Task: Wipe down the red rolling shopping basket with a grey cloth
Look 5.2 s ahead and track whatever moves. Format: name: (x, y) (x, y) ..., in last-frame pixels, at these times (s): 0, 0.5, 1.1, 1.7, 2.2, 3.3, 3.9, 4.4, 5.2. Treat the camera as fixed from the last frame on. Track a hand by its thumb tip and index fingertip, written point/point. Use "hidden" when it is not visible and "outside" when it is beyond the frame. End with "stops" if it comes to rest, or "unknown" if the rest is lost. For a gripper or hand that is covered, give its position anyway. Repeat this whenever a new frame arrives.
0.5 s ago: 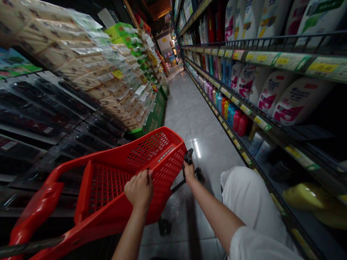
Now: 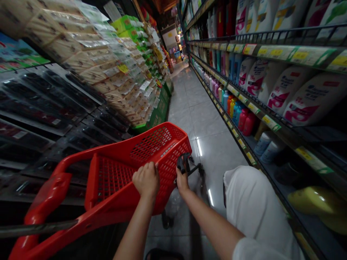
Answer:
red rolling shopping basket: (127, 181) (125, 180) (125, 178) (126, 177) (124, 175) (127, 172) (125, 173) (125, 171) (128, 172)
grey cloth: (183, 163) (174, 163) (172, 159) (166, 167) (174, 164) (168, 162) (172, 158) (185, 148) (165, 180)
left hand: (156, 164)/(153, 169) (129, 192)/(131, 183) (135, 181)/(138, 177) (136, 179)/(138, 176) (135, 176)/(136, 176) (137, 173)/(140, 175) (138, 174)/(138, 173) (139, 173)/(140, 170) (139, 175)/(141, 173)
right hand: (178, 165)/(182, 157) (169, 169)/(172, 156) (166, 169)/(167, 154) (165, 178)/(157, 165) (169, 170)/(175, 157) (161, 169)/(167, 156) (167, 164)/(171, 152) (181, 148)/(184, 142) (160, 188)/(163, 175)

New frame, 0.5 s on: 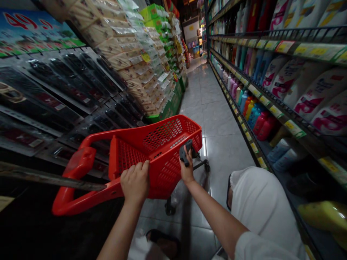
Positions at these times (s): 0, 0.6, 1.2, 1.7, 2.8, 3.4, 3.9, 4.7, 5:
red rolling shopping basket: (142, 159) (142, 157) (143, 156) (142, 154) (145, 152) (143, 153) (143, 151) (146, 152) (145, 153)
grey cloth: (187, 152) (185, 148) (178, 155) (185, 154) (179, 151) (184, 148) (196, 141) (175, 167) (184, 150)
left hand: (145, 170)/(147, 163) (151, 161)/(153, 159) (152, 159)/(153, 158) (152, 157)/(152, 157) (154, 155)/(155, 157) stops
right hand: (181, 157)/(185, 145) (178, 157)/(180, 142) (175, 165)/(170, 152) (180, 159)/(186, 147) (173, 156)/(179, 145) (178, 152)/(184, 142) (193, 141)/(196, 135) (170, 173)/(173, 162) (178, 152)/(184, 144)

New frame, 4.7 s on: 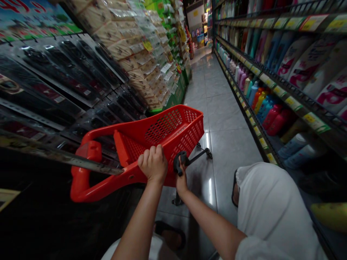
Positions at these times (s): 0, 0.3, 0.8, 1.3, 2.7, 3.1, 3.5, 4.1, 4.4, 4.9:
red rolling shopping basket: (149, 147) (149, 147) (149, 147) (145, 154) (146, 151) (144, 145) (144, 145) (149, 139) (152, 136) (160, 134)
grey cloth: (180, 162) (189, 145) (188, 136) (182, 143) (172, 155) (168, 156) (162, 159) (178, 161) (181, 158) (187, 159)
left hand: (160, 151)/(161, 150) (160, 150)/(160, 150) (161, 149)/(161, 147) (143, 176)/(145, 165) (126, 176)/(128, 168) (128, 171)/(129, 165) (137, 165)/(138, 158) (141, 159)/(142, 155) (145, 156)/(145, 150) (145, 155)/(144, 148)
right hand: (174, 168)/(178, 157) (183, 146)/(189, 138) (182, 142)/(188, 131) (176, 151)/(180, 137) (168, 163)/(168, 150) (166, 164)/(163, 152) (160, 171)/(158, 153) (173, 169)/(175, 155) (176, 166)/(179, 154) (184, 163)/(186, 156)

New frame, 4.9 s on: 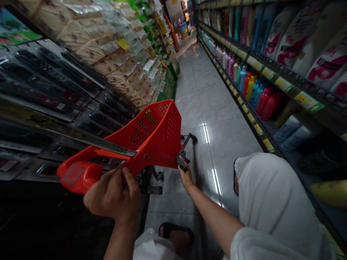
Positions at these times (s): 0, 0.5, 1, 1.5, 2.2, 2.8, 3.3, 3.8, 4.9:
red rolling shopping basket: (141, 143) (142, 142) (142, 145) (136, 146) (124, 158) (103, 176) (110, 180) (121, 171) (119, 170)
grey cloth: (182, 160) (173, 137) (159, 148) (161, 146) (161, 153) (132, 179) (160, 148) (144, 159) (129, 174)
left hand: (126, 170)/(124, 163) (119, 177)/(118, 170) (119, 178)/(119, 173) (120, 176)/(119, 171) (148, 175)/(142, 158) (105, 191)/(103, 174) (120, 197)/(117, 176) (78, 204)/(99, 199) (92, 200)/(112, 181)
right hand: (180, 165)/(181, 156) (168, 145)/(169, 134) (157, 157)/(154, 142) (158, 155)/(156, 140) (158, 163)/(157, 147) (141, 199)/(111, 193) (163, 165)/(147, 150) (148, 176)/(124, 168) (131, 190)/(108, 181)

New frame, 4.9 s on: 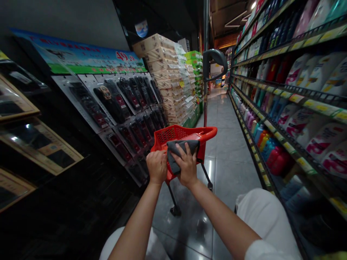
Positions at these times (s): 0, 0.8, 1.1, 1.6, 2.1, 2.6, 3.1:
red rolling shopping basket: (178, 148) (178, 150) (180, 146) (183, 146) (183, 142) (184, 143) (180, 144)
grey cloth: (181, 153) (207, 139) (200, 141) (210, 134) (212, 135) (205, 142) (197, 150)
left hand: (165, 155)/(168, 154) (162, 155)/(165, 153) (185, 152)/(188, 141) (184, 148)/(186, 139) (193, 143)/(195, 133) (190, 144)/(191, 135) (183, 150)/(184, 140)
right hand: (176, 164)/(172, 151) (202, 149)/(200, 136) (197, 152)/(193, 140) (208, 143)/(205, 130) (208, 144)/(210, 131) (203, 146)/(205, 137) (193, 154)/(196, 145)

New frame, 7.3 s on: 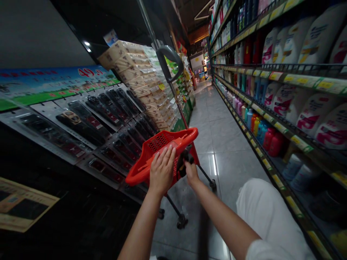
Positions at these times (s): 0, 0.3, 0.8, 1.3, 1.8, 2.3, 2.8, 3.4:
red rolling shopping basket: (165, 155) (164, 163) (161, 165) (170, 155) (172, 152) (170, 157) (171, 154) (168, 153)
grey cloth: hidden (196, 142) (177, 154) (187, 143) (192, 137) (197, 139) (197, 138) (202, 139)
left hand: (171, 164)/(176, 149) (152, 176)/(152, 161) (151, 176)/(150, 165) (167, 162)/(169, 152) (171, 159)/(169, 150) (179, 163)/(177, 151) (177, 160)/(173, 150) (182, 154)/(178, 143)

